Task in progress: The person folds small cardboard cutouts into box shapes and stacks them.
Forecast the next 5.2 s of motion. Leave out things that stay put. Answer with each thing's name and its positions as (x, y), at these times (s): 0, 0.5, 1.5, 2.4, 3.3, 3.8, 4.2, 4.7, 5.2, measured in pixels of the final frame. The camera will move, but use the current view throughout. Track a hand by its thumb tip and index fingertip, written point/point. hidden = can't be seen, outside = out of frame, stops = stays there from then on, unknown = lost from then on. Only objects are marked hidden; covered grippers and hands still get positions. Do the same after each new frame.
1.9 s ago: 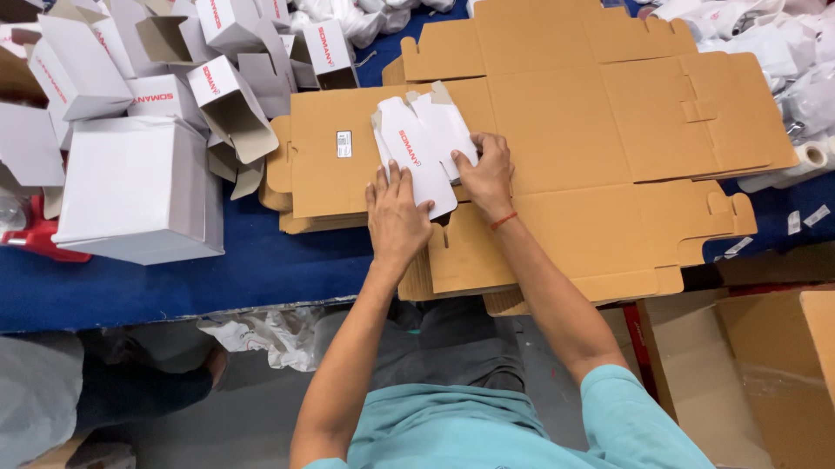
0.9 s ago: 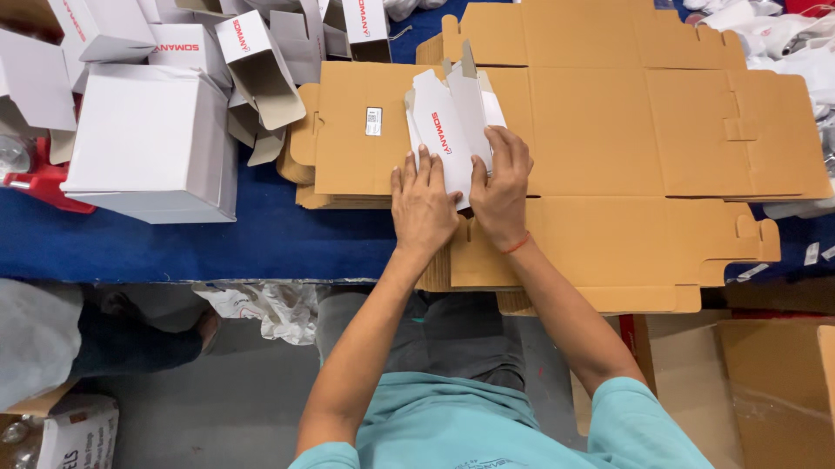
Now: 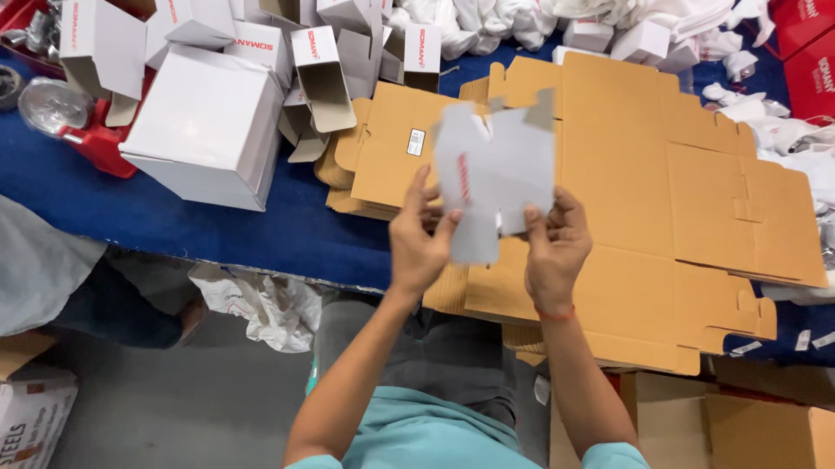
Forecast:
small white cardboard box: (493, 176) (447, 302) (425, 378) (403, 307) (402, 318) (383, 317) (383, 315) (385, 320) (375, 330)
left hand: (460, 215)/(432, 172) (429, 310)/(432, 283) (412, 403)/(419, 304) (371, 324)/(376, 319) (403, 348)/(376, 304) (387, 335)/(357, 296) (380, 324)/(362, 296) (372, 324)/(366, 294) (369, 330)/(362, 310)
right hand: (529, 210)/(542, 188) (462, 285)/(462, 268) (449, 355)/(456, 339) (448, 304)/(445, 304) (403, 342)/(407, 300) (388, 351)/(395, 298) (397, 322)/(394, 314) (393, 319)/(400, 298) (387, 330)/(390, 291)

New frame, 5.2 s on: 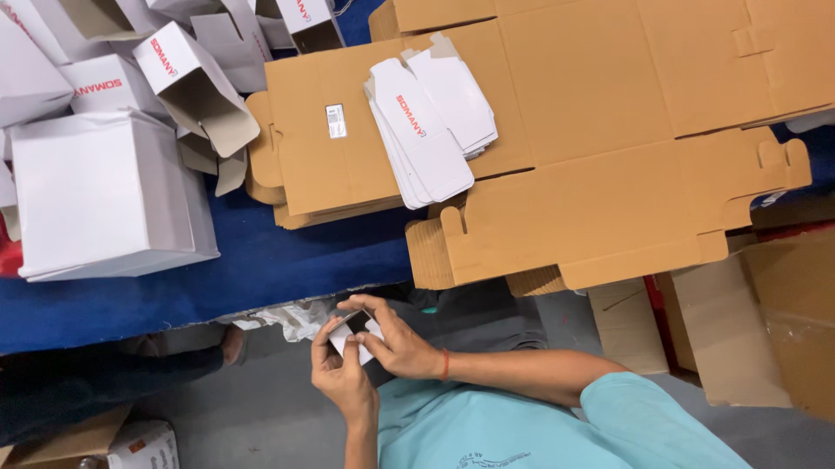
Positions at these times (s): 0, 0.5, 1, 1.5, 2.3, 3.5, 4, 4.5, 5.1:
small white cardboard box: (355, 337) (360, 339) (371, 335) (348, 326) (352, 344) (379, 348) (367, 332) (116, 26) (129, 27)
left hand: (351, 336)/(337, 320) (348, 336)/(339, 320) (358, 329)/(347, 311) (382, 338)/(324, 313) (384, 358)/(338, 328) (402, 358)/(368, 324) (388, 352)/(357, 311) (149, 56)/outside (411, 161)/(387, 134)
right hand: (365, 335)/(354, 296) (365, 338)/(344, 310) (373, 326)/(354, 307) (373, 309)/(358, 299) (370, 332)/(378, 315) (377, 338)/(378, 314) (403, 345)/(381, 292) (446, 322)/(433, 291) (446, 167)/(467, 125)

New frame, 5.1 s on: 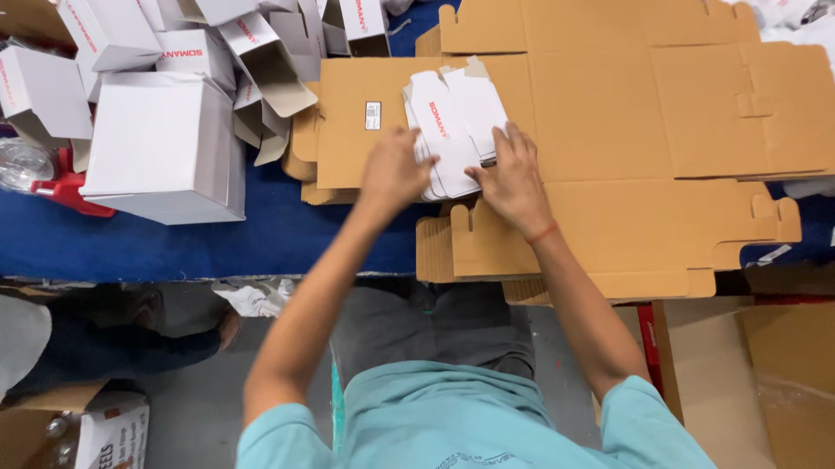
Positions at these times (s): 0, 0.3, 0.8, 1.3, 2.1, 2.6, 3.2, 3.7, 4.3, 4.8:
small white cardboard box: (457, 126) (462, 121) (450, 130) (397, 260) (409, 325) (406, 300) (384, 295) (380, 280) (362, 284) (358, 311)
left hand: (439, 156)/(421, 129) (443, 168)/(428, 139) (422, 168)/(377, 121) (368, 283)/(366, 249) (398, 375)/(410, 295) (417, 345)/(382, 277) (354, 305)/(357, 307) (339, 304)/(344, 303) (347, 304)/(315, 270) (358, 335)/(330, 308)
right hand: (472, 166)/(497, 130) (477, 151)/(507, 115) (486, 169)/(499, 143) (414, 261)/(412, 255) (441, 337)/(424, 334) (426, 310)/(426, 258) (425, 289)/(420, 284) (433, 286)/(428, 279) (395, 358)/(380, 302) (390, 320)/(388, 252)

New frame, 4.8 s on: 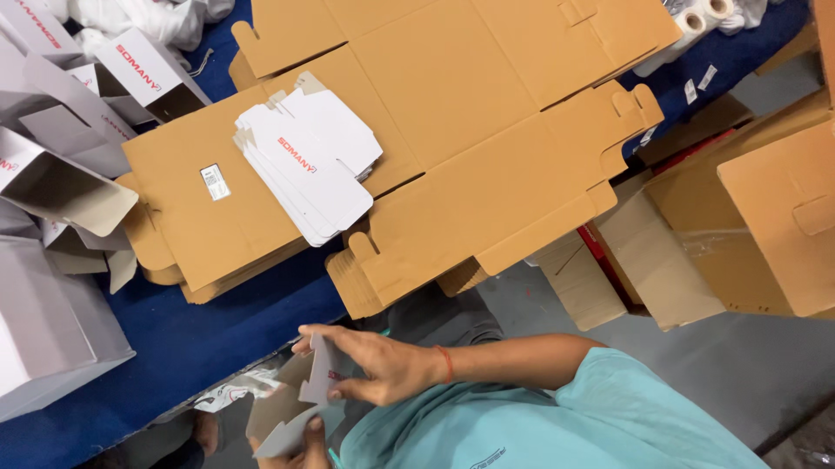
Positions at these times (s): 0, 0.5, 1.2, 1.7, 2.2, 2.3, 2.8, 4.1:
small white cardboard box: (298, 401) (306, 417) (295, 394) (289, 401) (298, 414) (301, 404) (280, 393) (294, 397)
left hand: (316, 412)/(275, 397) (324, 437)/(252, 411) (298, 429)/(248, 395) (327, 419)/(240, 399) (306, 425)/(272, 405) (302, 415)/(272, 404) (273, 397)/(253, 386) (267, 400)/(266, 386)
right hand: (333, 398)/(299, 331) (353, 447)/(292, 383) (329, 409)/(292, 339) (312, 434)/(299, 383) (319, 413)/(324, 404) (315, 407)/(318, 398) (297, 386)/(276, 345) (298, 395)/(273, 379)

